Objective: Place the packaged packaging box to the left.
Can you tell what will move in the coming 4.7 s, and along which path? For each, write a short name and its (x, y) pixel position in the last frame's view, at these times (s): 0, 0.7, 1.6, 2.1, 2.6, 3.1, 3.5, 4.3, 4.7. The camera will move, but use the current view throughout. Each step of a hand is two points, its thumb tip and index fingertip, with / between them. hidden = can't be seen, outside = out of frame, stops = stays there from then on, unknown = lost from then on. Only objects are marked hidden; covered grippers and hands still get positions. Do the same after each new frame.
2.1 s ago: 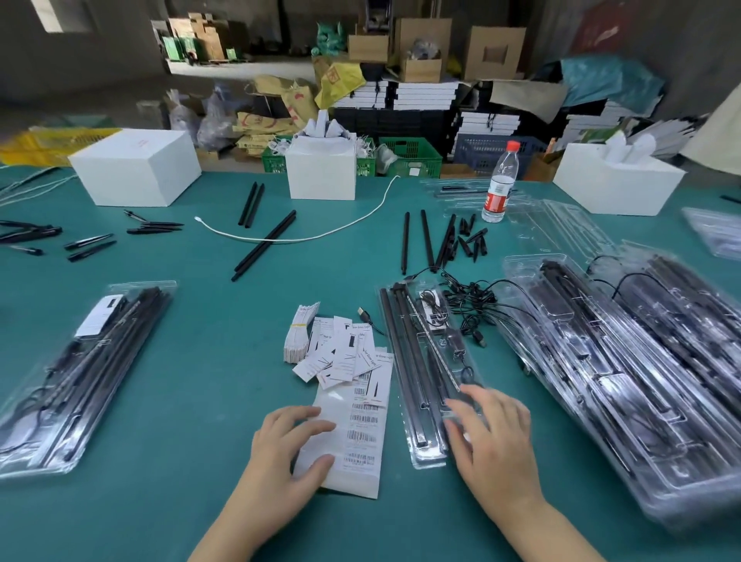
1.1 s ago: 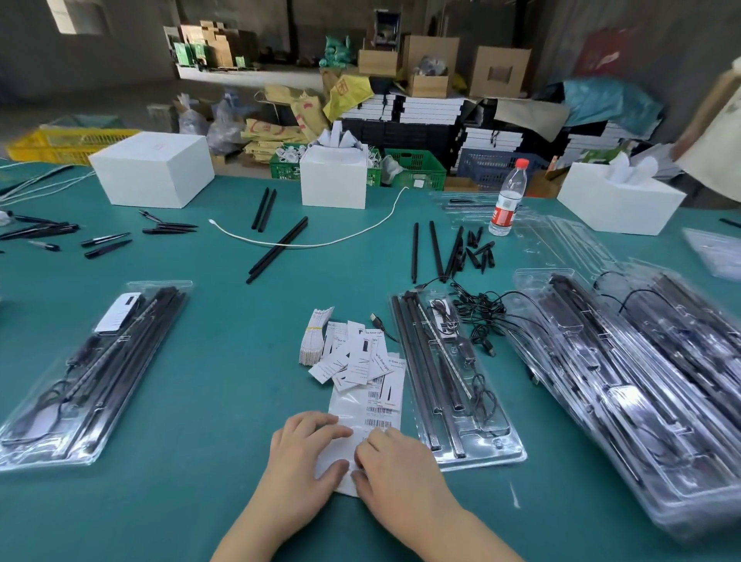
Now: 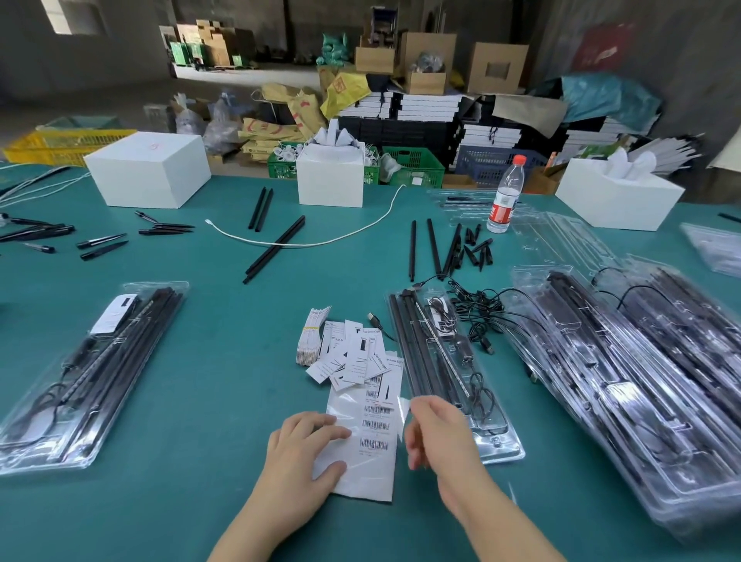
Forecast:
white barcode sticker: (404, 415) (420, 422) (452, 398) (492, 407) (484, 411) stops
left hand: (344, 460)/(355, 433) (424, 414)/(416, 424) (442, 382)/(444, 385) (494, 394)/(488, 393) (483, 401)/(476, 402) (487, 402)/(480, 402) (495, 414)/(485, 379) (492, 392)/(479, 375) (490, 430)/(477, 373)
right hand: (413, 408)/(401, 416) (435, 433)/(429, 439) (488, 434)/(489, 413) (488, 458)/(502, 443) (485, 465)/(495, 435) (486, 465)/(493, 438) (485, 468)/(493, 440) (489, 466)/(501, 452) (494, 461)/(502, 452)

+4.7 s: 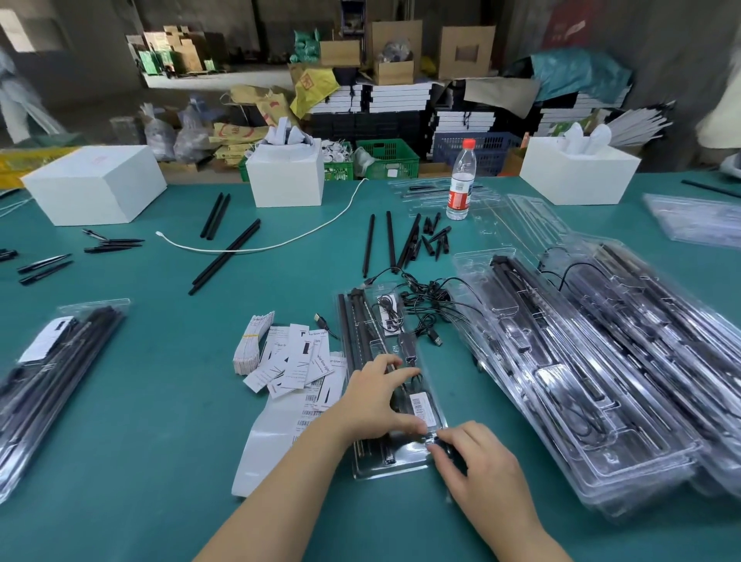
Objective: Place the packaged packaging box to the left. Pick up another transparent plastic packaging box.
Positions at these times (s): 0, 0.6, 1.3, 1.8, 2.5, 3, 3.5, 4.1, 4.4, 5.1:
clear plastic package of black rods: (394, 378) (394, 379) (389, 368) (369, 345) (431, 330) (391, 343) (146, 359) (8, 401) (2, 398) outside
left hand: (428, 425)/(419, 367) (386, 359)/(397, 355) (363, 339)/(355, 346) (370, 350)/(379, 326) (364, 329)/(347, 318) (322, 334)/(321, 327) (94, 354)/(93, 350) outside (82, 395)/(52, 358) (58, 405)/(50, 352)
right hand: (432, 457)/(438, 448) (427, 461)/(431, 436) (425, 460)/(433, 438) (459, 412)/(446, 404) (438, 320)/(421, 319) (387, 339)/(373, 336) (398, 418)/(415, 382) (401, 418)/(414, 386) stops

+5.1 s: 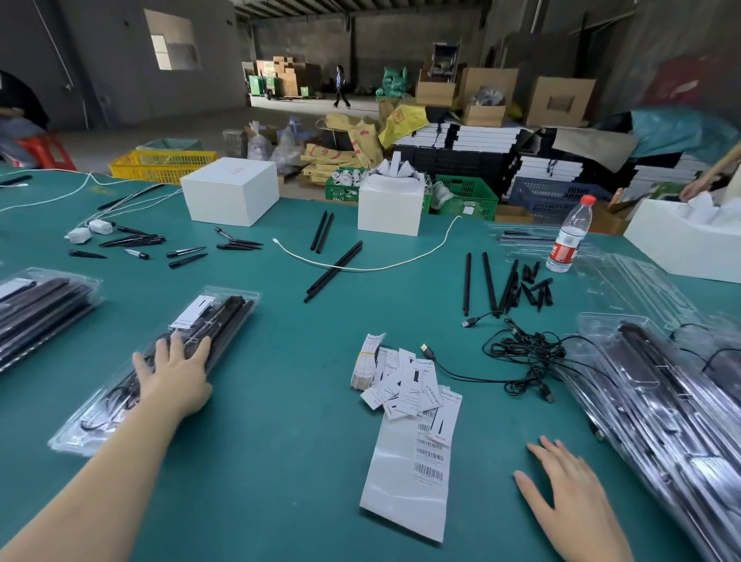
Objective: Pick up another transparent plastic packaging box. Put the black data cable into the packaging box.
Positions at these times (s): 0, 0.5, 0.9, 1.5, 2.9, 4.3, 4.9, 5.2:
clear plastic package of black rods: (677, 429) (677, 429) (677, 429) (693, 448) (646, 340) (583, 506) (594, 514) (594, 514)
black USB data cable: hidden hidden hidden (550, 355) (542, 340) (419, 383) (449, 398) (463, 405)
left hand: (204, 380)/(204, 333) (203, 380)/(222, 353) (324, 364)/(323, 344) (360, 392)/(347, 370) (355, 389)/(347, 373) (420, 366)/(423, 353) (471, 357)/(470, 363) (481, 350)/(475, 341)
right hand: (518, 472)/(528, 443) (521, 471)/(529, 439) (521, 470)/(529, 438) (590, 392)/(606, 360) (635, 293)/(662, 230) (532, 496)/(526, 426) (453, 432)/(460, 387) (467, 393)/(457, 385)

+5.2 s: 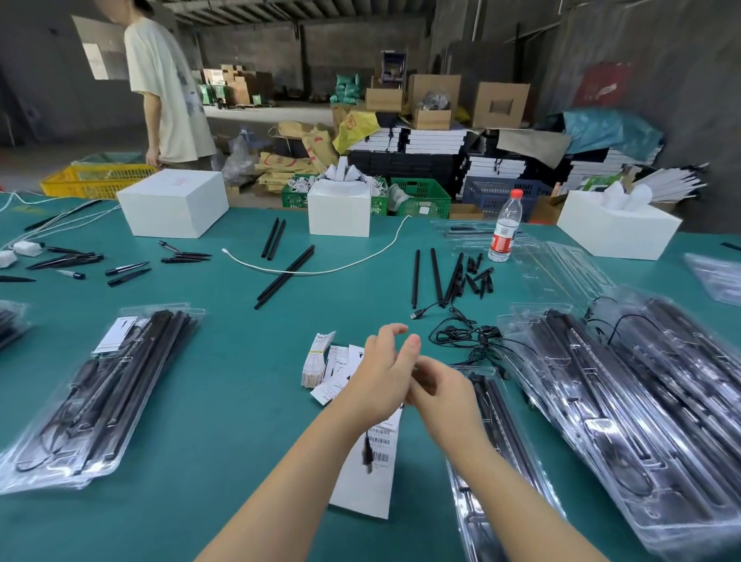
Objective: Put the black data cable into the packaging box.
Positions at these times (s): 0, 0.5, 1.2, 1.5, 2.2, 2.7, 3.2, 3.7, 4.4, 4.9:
black USB data cable: (399, 388) (424, 379) (423, 394) (422, 395) (415, 401) (416, 398) (418, 386) (410, 407) (406, 399) (414, 398)
left hand: (411, 335)/(408, 328) (384, 364)/(393, 360) (401, 402)/(410, 409) (385, 397)/(374, 396) (405, 398)/(420, 384) (418, 399)/(419, 400) (409, 376)/(420, 385) (408, 390)/(413, 399) (405, 386)/(410, 390) (413, 384)/(422, 384)
right hand: (401, 376)/(390, 370) (443, 362)/(433, 368) (435, 371)/(433, 376) (433, 376)/(427, 383) (421, 385)/(416, 392) (415, 396)/(411, 392) (417, 399)/(412, 381) (402, 432)/(409, 394) (428, 381)/(417, 374) (415, 378)/(406, 365)

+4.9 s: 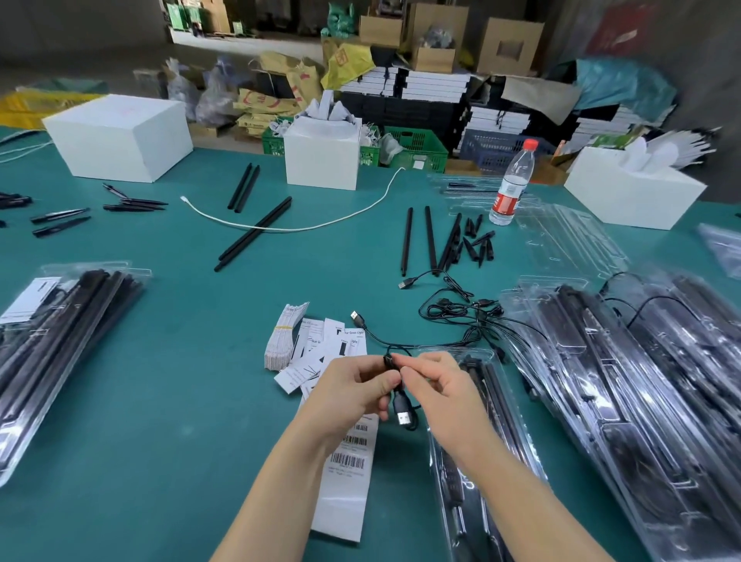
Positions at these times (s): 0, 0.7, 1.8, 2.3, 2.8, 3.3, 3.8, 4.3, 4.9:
black USB data cable: (398, 392) (386, 361) (392, 389) (396, 408) (400, 399) (417, 404) stops
left hand: (398, 376)/(410, 375) (385, 356)/(390, 355) (383, 375)/(382, 372) (390, 404)/(378, 392) (399, 406)/(381, 408) (427, 390)/(416, 409) (428, 388)/(413, 398) (416, 388)/(413, 393) (426, 378)/(407, 394)
right hand: (402, 369)/(390, 355) (403, 377)/(383, 362) (395, 398)/(384, 387) (397, 409)/(396, 378) (412, 390)/(409, 373) (433, 423)/(442, 368) (442, 417)/(455, 366) (432, 422)/(451, 365) (436, 423)/(456, 365)

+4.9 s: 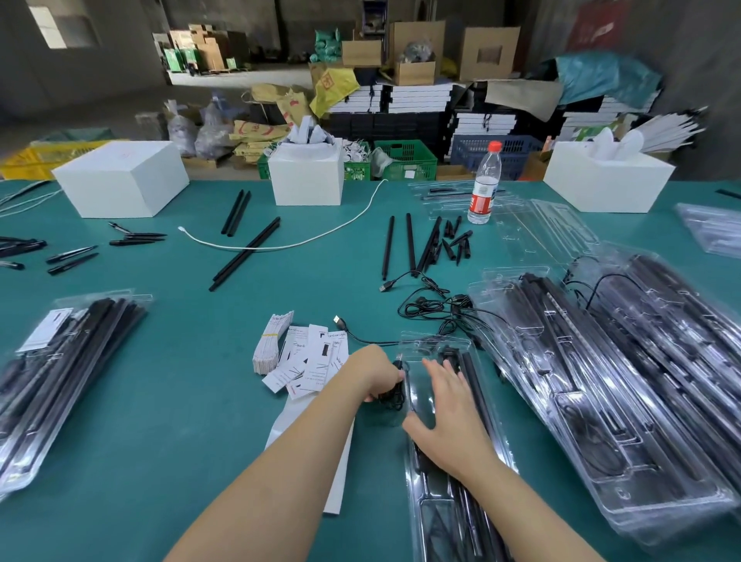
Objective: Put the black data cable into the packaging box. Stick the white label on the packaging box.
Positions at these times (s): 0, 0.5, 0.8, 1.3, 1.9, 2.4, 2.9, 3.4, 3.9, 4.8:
black USB data cable: (396, 389) (397, 388) (400, 389) (409, 390) (410, 393) (413, 390) stops
white label card with black stripe: hidden hidden hidden hidden hidden (316, 361) (316, 361) (316, 361) (323, 354) (334, 343)
left hand: (400, 369)/(381, 384) (406, 375)/(387, 382) (407, 374)/(396, 377) (389, 388)/(405, 383) (397, 406)/(413, 388) (400, 393)/(401, 388) (389, 411)/(406, 405) (392, 399)/(401, 401) (376, 347)/(381, 352) (324, 348)/(319, 355)
right hand: (409, 408)/(424, 355) (405, 410)/(424, 355) (408, 410)/(424, 355) (405, 409)/(422, 361) (405, 409)/(421, 362) (405, 406)/(421, 360) (400, 408)/(421, 360) (399, 414)/(421, 365) (396, 414)/(419, 364) (400, 411)/(405, 368)

